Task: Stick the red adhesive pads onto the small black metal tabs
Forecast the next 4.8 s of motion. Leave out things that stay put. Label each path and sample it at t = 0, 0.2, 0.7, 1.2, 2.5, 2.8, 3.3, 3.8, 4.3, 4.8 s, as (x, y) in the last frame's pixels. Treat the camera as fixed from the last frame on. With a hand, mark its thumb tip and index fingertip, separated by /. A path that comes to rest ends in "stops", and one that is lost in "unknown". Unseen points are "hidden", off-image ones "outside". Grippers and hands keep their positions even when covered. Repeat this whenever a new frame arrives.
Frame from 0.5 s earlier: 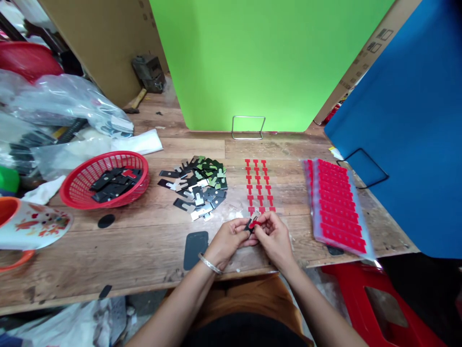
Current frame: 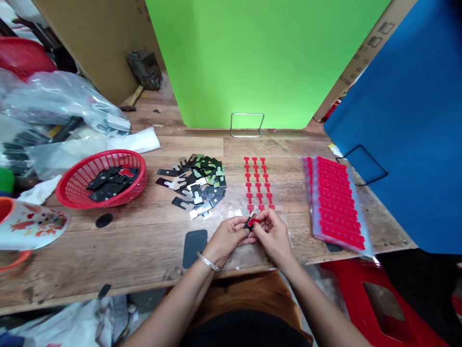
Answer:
small black metal tab: (249, 223) (250, 222) (251, 225) (250, 226) (249, 224) (249, 225) (250, 220) (251, 224) (240, 230) hidden
red T-shaped adhesive pad: (253, 221) (253, 222) (252, 222) (252, 222) (251, 220) (251, 221) (251, 216) (252, 221) (242, 227) hidden
left hand: (256, 232)/(256, 222) (256, 228)/(256, 223) (257, 226)/(256, 222) (257, 227)/(255, 223) (256, 225)/(255, 220) (256, 225)/(255, 220) (255, 223)/(255, 214) (256, 226)/(257, 215) (241, 227)/(242, 228) (152, 191)/(150, 185)
right hand: (255, 224)/(258, 222) (255, 223)/(258, 222) (260, 220)/(259, 221) (257, 218)/(258, 220) (255, 216)/(257, 219) (254, 215)/(256, 218) (256, 212)/(257, 211) (256, 212)/(254, 218) (244, 219)/(244, 229) (243, 229)/(242, 236)

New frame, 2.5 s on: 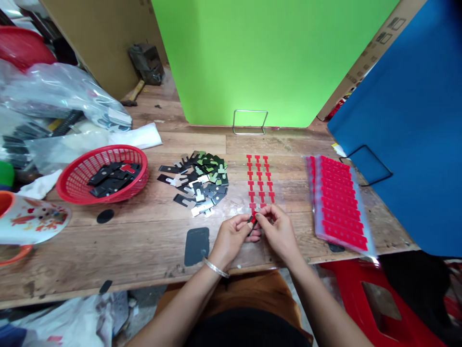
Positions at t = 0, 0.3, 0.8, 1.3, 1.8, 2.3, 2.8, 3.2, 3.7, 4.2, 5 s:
small black metal tab: (252, 223) (252, 223) (253, 218) (255, 223) (243, 228) hidden hidden hidden hidden hidden hidden
small black metal tab: hidden hidden hidden hidden hidden hidden (199, 209) (240, 218) (231, 225) (230, 223) (267, 221)
red T-shaped adhesive pad: (254, 219) (253, 219) (254, 215) (256, 219) (245, 225) hidden hidden hidden hidden hidden hidden
red T-shaped adhesive pad: hidden hidden hidden hidden hidden (278, 229) (278, 229) (278, 229) (278, 229) (286, 232) (295, 235)
left hand: (259, 224)/(257, 218) (259, 223)/(257, 218) (259, 222)/(258, 212) (260, 225)/(261, 214) (244, 225)/(245, 227) (154, 187)/(152, 181) (198, 216)/(197, 215) (240, 222)/(236, 216) (226, 228)/(230, 229) (225, 228)/(226, 226) (273, 223)/(265, 224)
right hand: (258, 214)/(260, 217) (257, 214)/(259, 217) (259, 210)/(261, 210) (259, 210)/(257, 216) (248, 218)/(247, 227) (246, 228)/(244, 235) (245, 233)/(243, 229) (248, 226)/(244, 233) (252, 236)/(239, 218) (266, 225)/(258, 214) (285, 234)/(280, 236)

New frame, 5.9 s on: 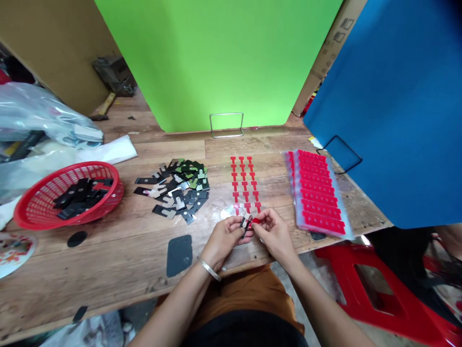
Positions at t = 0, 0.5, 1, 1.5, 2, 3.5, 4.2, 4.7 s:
small black metal tab: (245, 225) (243, 224) (243, 223) (243, 223) (244, 223) (244, 228) (232, 228) hidden
red T-shaped adhesive pad: (256, 221) (244, 222) (244, 222) (244, 222) (239, 223) (238, 225) (210, 232) hidden
left hand: (250, 230)/(247, 223) (248, 232)/(247, 222) (249, 231)/(249, 223) (249, 230)/(249, 222) (250, 224)/(249, 222) (250, 228)/(251, 223) (234, 223)/(234, 225) (124, 194)/(126, 185)
right hand: (253, 224)/(259, 221) (248, 224)/(252, 222) (248, 223)/(251, 222) (247, 224)/(251, 222) (249, 223)/(250, 222) (249, 219)/(251, 217) (246, 220)/(244, 229) (242, 226)/(241, 229)

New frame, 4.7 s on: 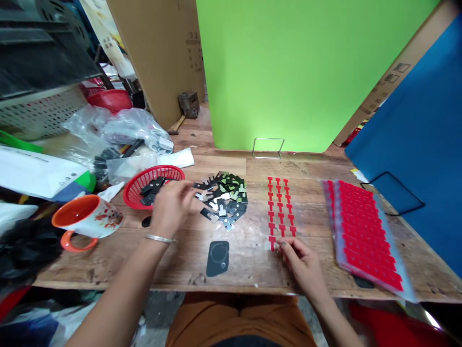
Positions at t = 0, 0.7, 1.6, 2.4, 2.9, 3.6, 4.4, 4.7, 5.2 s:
small black metal tab: hidden (216, 202) (244, 243) (263, 224) (263, 226) (264, 238) stops
left hand: (195, 191)/(196, 185) (217, 208)/(218, 207) (240, 244)/(243, 245) (268, 226)/(262, 227) (263, 227)/(262, 227) (272, 245)/(271, 232) (273, 247)/(273, 236) stops
right hand: (283, 244)/(278, 246) (278, 249)/(275, 254) (257, 254)/(247, 238) (277, 238)/(275, 238) (279, 238)/(277, 241) (272, 238)/(277, 237) (271, 242)/(273, 240) stops

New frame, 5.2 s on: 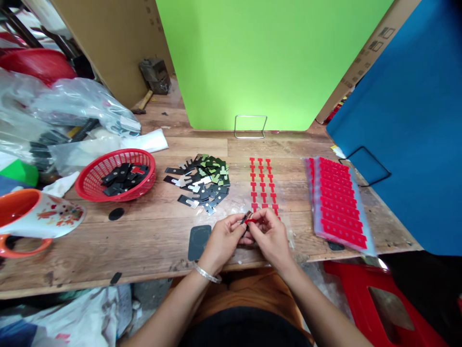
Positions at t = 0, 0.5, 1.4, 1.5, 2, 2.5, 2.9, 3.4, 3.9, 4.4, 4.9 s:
small black metal tab: (246, 219) (248, 221) (247, 221) (246, 221) (232, 221) hidden hidden hidden hidden hidden hidden
small black metal tab: hidden hidden hidden hidden hidden (185, 203) (191, 206) (225, 225) (237, 215) (253, 211) (252, 213)
red T-shaped adhesive pad: (250, 221) (250, 220) (249, 220) (248, 219) (234, 218) hidden hidden hidden hidden hidden hidden
left hand: (254, 224)/(254, 217) (254, 225)/(255, 217) (255, 226)/(256, 215) (253, 225)/(254, 216) (232, 221)/(233, 219) (177, 196)/(180, 192) (193, 209)/(192, 206) (222, 229)/(227, 229) (239, 219)/(235, 219) (260, 213)/(252, 212) (258, 213)/(250, 211)
right hand: (250, 223)/(253, 221) (258, 216)/(256, 217) (255, 215)/(257, 213) (254, 214)/(264, 203) (246, 220)/(242, 226) (248, 225)/(244, 226) (250, 227)/(244, 222) (235, 234)/(224, 221) (272, 217)/(269, 218) (269, 218)/(265, 218) (276, 217)/(274, 220)

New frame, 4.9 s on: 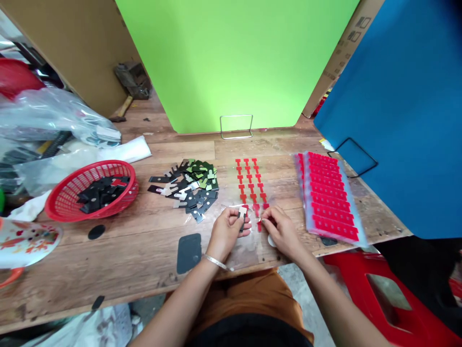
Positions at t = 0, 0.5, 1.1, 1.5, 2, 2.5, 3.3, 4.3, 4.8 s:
small black metal tab: (242, 217) (240, 226) (235, 228) (235, 227) (236, 225) (236, 224) (241, 228) (187, 213) hidden
red T-shaped adhesive pad: (259, 226) (255, 225) (230, 230) (229, 230) (230, 228) (227, 231) (232, 229) (170, 214) hidden
left hand: (247, 217)/(240, 215) (246, 228)/(240, 221) (243, 233)/(238, 221) (243, 233)/(239, 222) (243, 233)/(240, 222) (243, 230)/(240, 224) (248, 232)/(245, 226) (185, 217)/(188, 207) (185, 213)/(182, 210)
right hand: (266, 219)/(265, 223) (257, 222)/(264, 219) (241, 226)/(248, 224) (241, 226)/(247, 223) (241, 226)/(247, 223) (243, 229)/(243, 228) (247, 221)/(250, 224) (254, 220)/(244, 227) (243, 228)/(238, 235)

